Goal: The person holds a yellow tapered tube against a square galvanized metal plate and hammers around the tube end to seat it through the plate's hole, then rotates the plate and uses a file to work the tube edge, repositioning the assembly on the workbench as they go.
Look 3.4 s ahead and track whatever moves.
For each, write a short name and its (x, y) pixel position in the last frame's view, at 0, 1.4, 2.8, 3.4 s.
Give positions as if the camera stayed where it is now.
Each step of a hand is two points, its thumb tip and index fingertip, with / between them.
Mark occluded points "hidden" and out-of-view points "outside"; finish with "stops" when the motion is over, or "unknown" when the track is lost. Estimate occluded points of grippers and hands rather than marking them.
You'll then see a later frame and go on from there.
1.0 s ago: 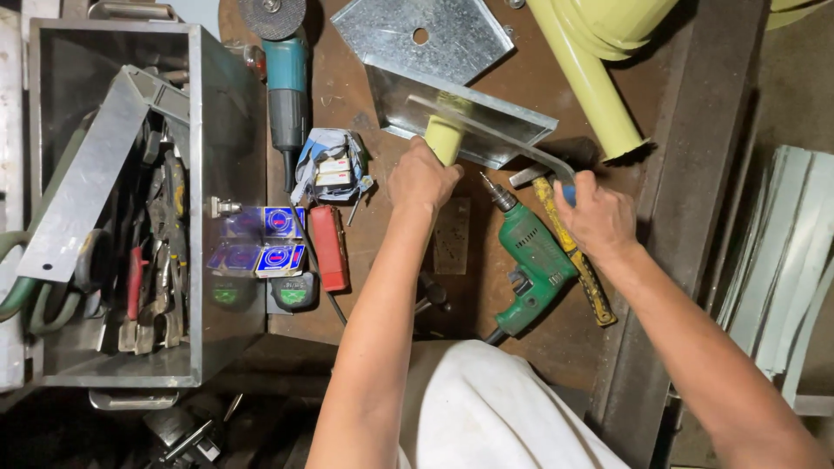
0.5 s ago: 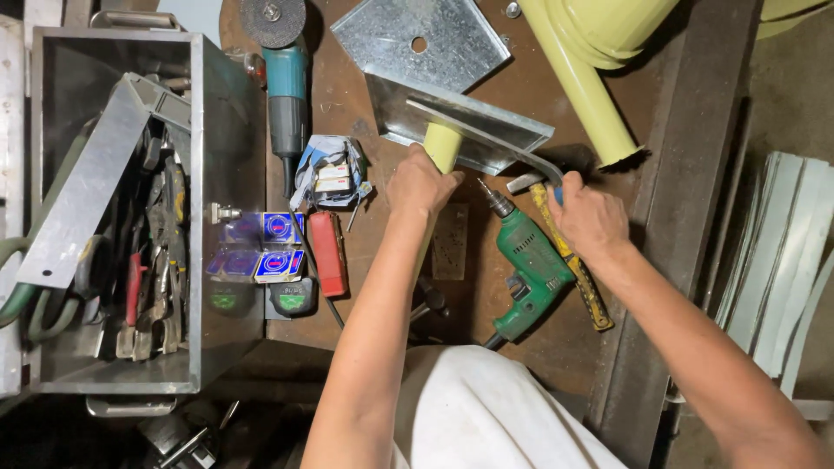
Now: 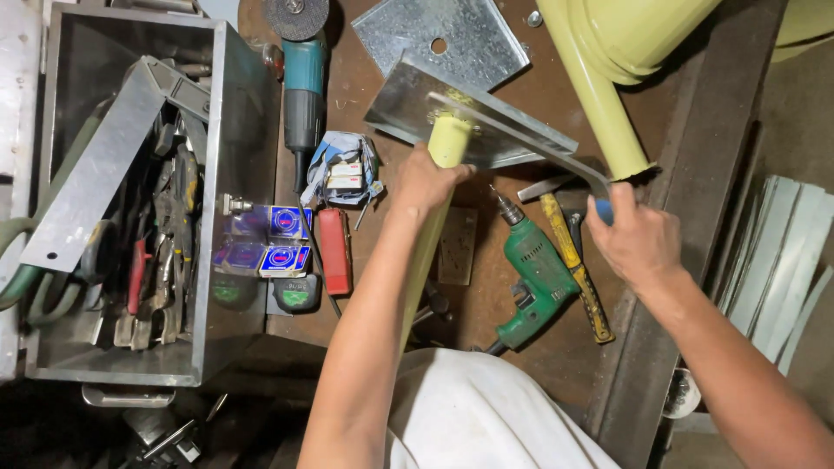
yellow tube with galvanized metal plate attached: (451, 133) (482, 130) (462, 129) (470, 117)
long metal file with blue handle: (541, 147) (597, 171) (561, 161) (578, 147)
left hand: (471, 164)/(437, 148) (500, 175)/(469, 161) (470, 157)/(441, 143) (488, 162)/(456, 146)
right hand: (588, 202)/(611, 196) (651, 255)/(682, 245) (617, 226)/(640, 213) (627, 229)/(654, 219)

